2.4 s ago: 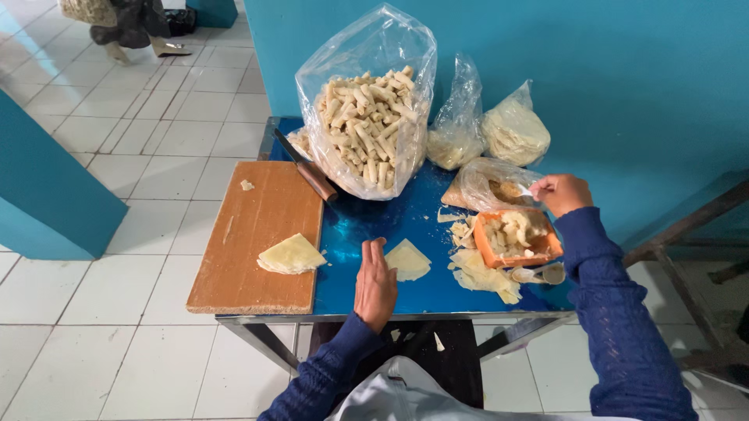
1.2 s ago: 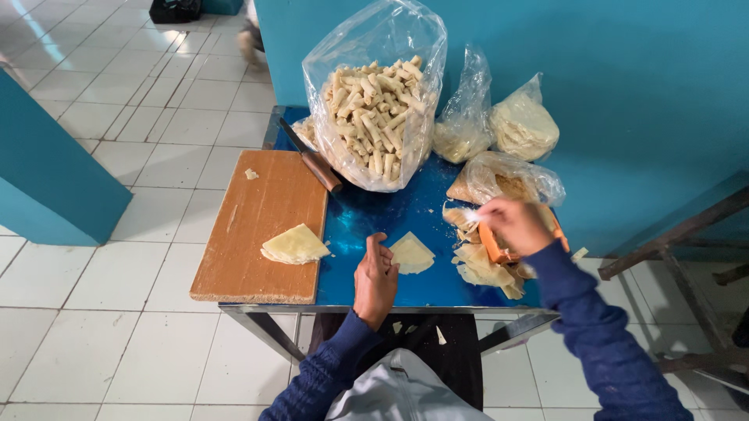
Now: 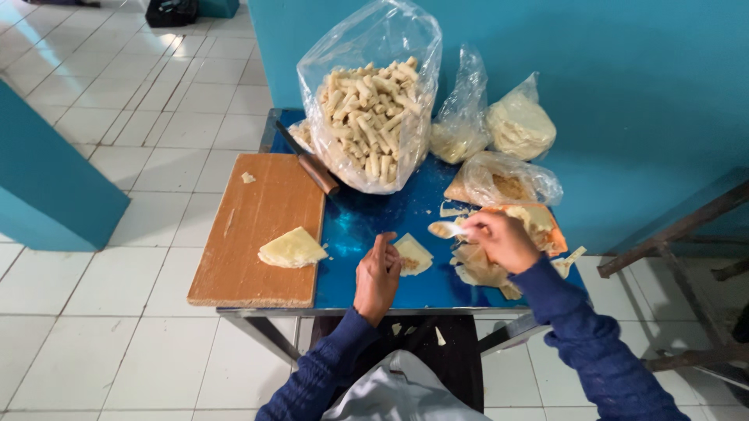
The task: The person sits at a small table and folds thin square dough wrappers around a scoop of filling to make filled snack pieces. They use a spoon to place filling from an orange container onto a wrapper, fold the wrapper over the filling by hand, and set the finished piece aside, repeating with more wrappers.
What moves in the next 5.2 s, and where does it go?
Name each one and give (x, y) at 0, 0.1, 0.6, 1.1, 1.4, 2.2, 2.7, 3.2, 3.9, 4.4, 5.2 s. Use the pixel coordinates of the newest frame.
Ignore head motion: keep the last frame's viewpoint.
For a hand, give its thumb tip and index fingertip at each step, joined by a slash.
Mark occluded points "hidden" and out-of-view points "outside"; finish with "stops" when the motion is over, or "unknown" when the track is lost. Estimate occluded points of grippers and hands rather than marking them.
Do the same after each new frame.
white plastic spoon: (452, 229) (491, 211) hidden hidden hidden hidden hidden hidden hidden hidden hidden
thin dough wrapper: (412, 255) (412, 255) (413, 255) (411, 252) (410, 249) (410, 248) (411, 249) (409, 248) (410, 248) (410, 242) (419, 225)
left hand: (399, 260)/(394, 235) (403, 265)/(397, 239) (401, 268)/(401, 251) (401, 263)/(404, 254) (399, 262)/(405, 255) (401, 254)/(406, 251) (406, 255)/(405, 250) (405, 247)/(403, 247) (402, 255)/(406, 245) (405, 249)/(408, 234) (404, 251)/(400, 221)
right hand: (466, 231)/(464, 227) (502, 214)/(499, 208) (493, 208)/(479, 203) (439, 263)/(429, 250) (420, 273)/(416, 254) (418, 255)/(415, 250) (414, 259)/(416, 251) (413, 255)/(415, 249) (415, 251)/(415, 245) (414, 246)/(420, 240) (429, 226)/(426, 220)

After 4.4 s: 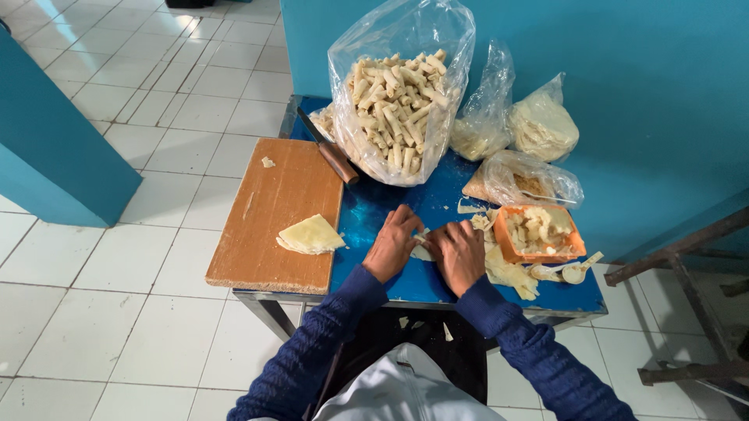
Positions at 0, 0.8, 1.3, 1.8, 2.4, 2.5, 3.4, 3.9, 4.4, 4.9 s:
white plastic spoon: hidden hidden hidden hidden hidden hidden (549, 193) (535, 182) (529, 191) (532, 190)
thin dough wrapper: (421, 237) (432, 221) (431, 226) (425, 238) hidden hidden hidden hidden hidden hidden
left hand: (416, 244)/(420, 230) (415, 246)/(413, 216) (426, 226)/(430, 221) (419, 237)/(422, 235) (408, 250)/(390, 226) (413, 254)/(395, 235) (404, 250)/(399, 227) (400, 259)/(394, 232) stops
right hand: (425, 241)/(431, 236) (441, 223)/(439, 216) (447, 230)/(443, 221) (436, 246)/(438, 234) (487, 65)/(486, 52) (537, 83)/(529, 81) (552, 183)/(548, 190) (548, 181)/(546, 180) (530, 192)/(531, 184) (538, 183)/(535, 186)

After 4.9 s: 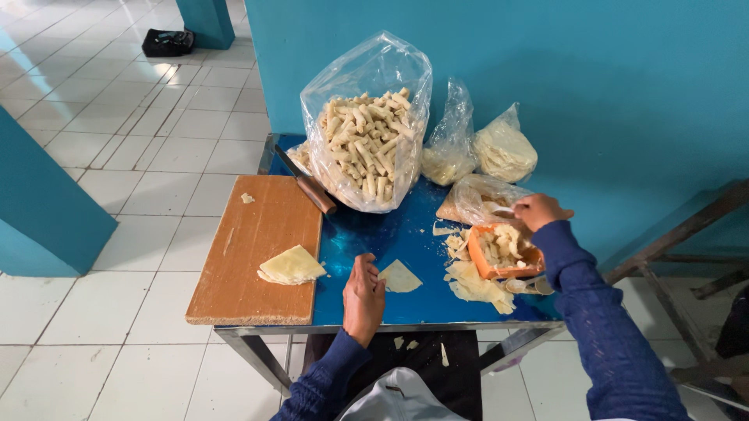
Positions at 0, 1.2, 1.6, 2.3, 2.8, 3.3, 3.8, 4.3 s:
white plastic spoon: (503, 209) (509, 209) (519, 204) (506, 214) (503, 209) (413, 272) (417, 273) (510, 197)
left hand: (382, 282)/(373, 257) (382, 285)/(374, 258) (382, 283)/(373, 258) (381, 283)/(373, 258) (383, 283)/(373, 258) (388, 281)/(378, 257) (392, 282)/(389, 258) (400, 294)/(395, 264)
right hand: (508, 202)/(506, 205) (522, 205)/(518, 210) (527, 197)/(526, 201) (515, 205)/(509, 209) (518, 209)/(514, 209) (437, 268)/(435, 273) (442, 271)/(442, 275) (528, 192)/(527, 203)

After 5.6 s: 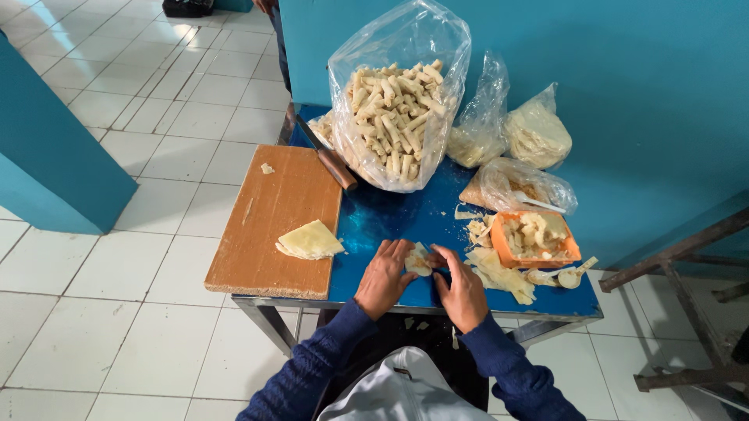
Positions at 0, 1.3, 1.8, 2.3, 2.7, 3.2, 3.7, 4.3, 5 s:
thin dough wrapper: (419, 261) (416, 255) (414, 256) (416, 258) (415, 255) (419, 253) (410, 247) (412, 243) (415, 257)
left hand: (416, 277)/(412, 248) (410, 249)/(411, 250) (412, 262)/(408, 257) (410, 256)/(408, 252) (413, 260)/(413, 250) (413, 255)/(415, 248) (400, 244)/(406, 233) (405, 241)/(408, 235) (407, 252)/(407, 254)
right hand: (435, 276)/(434, 246) (422, 259)/(421, 252) (418, 268)/(420, 260) (421, 261)/(423, 253) (423, 259)/(422, 252) (430, 255)/(427, 247) (423, 254)/(420, 245) (428, 250)/(423, 237) (424, 264)/(426, 254)

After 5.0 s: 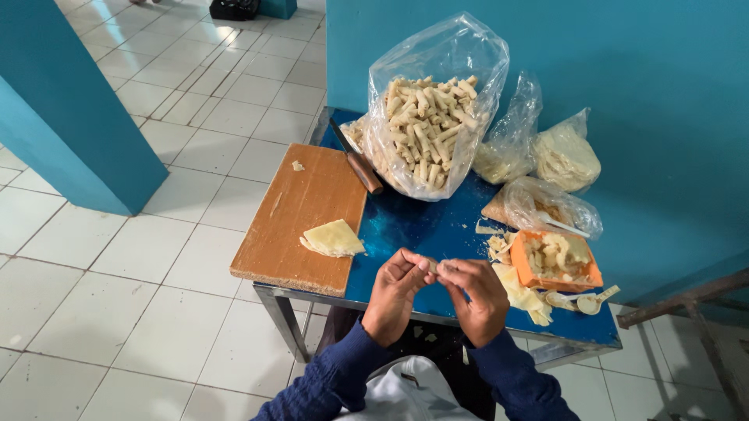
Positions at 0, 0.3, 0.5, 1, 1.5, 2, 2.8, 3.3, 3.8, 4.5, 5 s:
thin dough wrapper: (432, 267) (487, 208) (460, 86) hidden hidden hidden hidden hidden hidden hidden hidden
stack of dough wrappers: (332, 240) (332, 240) (332, 240) (336, 238) (353, 245) (385, 260) (399, 268) (411, 269) (410, 272) (405, 269) (404, 266)
thin dough wrapper: hidden hidden hidden hidden hidden hidden (462, 216) (439, 231) stops
thin dough wrapper: hidden hidden hidden hidden hidden hidden hidden hidden (431, 264) (440, 239) (441, 239)
left hand: (423, 261)/(423, 264) (378, 252)/(366, 233) (321, 234)/(300, 216) (332, 233)/(321, 228) (358, 242)/(341, 226) (389, 260)/(380, 241) (393, 265)/(391, 248) (406, 264)/(402, 249) (408, 267)/(405, 254) (401, 271)/(399, 249) (403, 269)/(400, 250)
right hand: (439, 275)/(443, 265) (517, 210)/(516, 207) (480, 111)/(485, 82) (343, 249)/(344, 237) (368, 242)/(366, 239) (403, 260)/(400, 261) (460, 217)/(460, 215) (441, 252)/(439, 245) (442, 259)/(437, 259) (441, 251)/(440, 245) (411, 274)/(416, 263)

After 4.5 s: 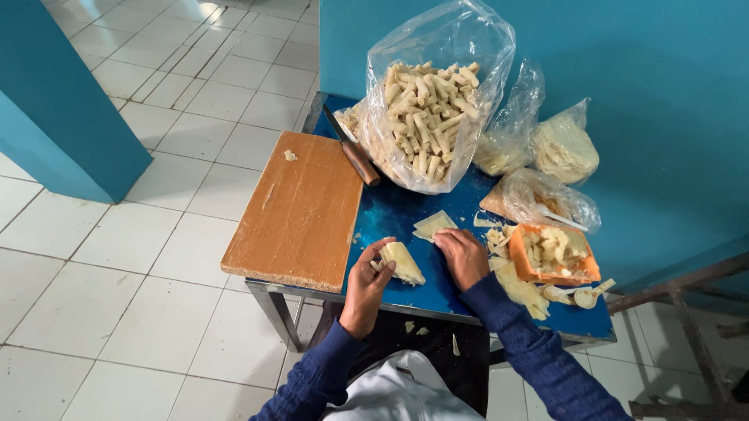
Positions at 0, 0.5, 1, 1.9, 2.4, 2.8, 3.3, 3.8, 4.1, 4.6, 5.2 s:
thin dough wrapper: hidden hidden hidden hidden hidden hidden hidden (437, 260) (460, 224) (433, 244) (436, 246)
left hand: (396, 263)/(395, 240) (398, 261)/(395, 241) (404, 260)/(397, 245) (398, 260)/(391, 246) (405, 260)/(398, 243) (415, 270)/(405, 244) (410, 263)/(402, 245) (397, 264)/(395, 249) (390, 261)/(388, 249) (392, 258)/(385, 252) (400, 265)/(391, 250)
right hand: (436, 242)/(435, 236) (406, 266)/(411, 254) (416, 261)/(411, 262) (435, 248)/(435, 242) (412, 265)/(414, 261) (426, 261)/(422, 264) (415, 271)/(419, 266) (452, 253)/(447, 250) (472, 223)/(471, 220) (439, 260)/(433, 252) (419, 267)/(415, 266)

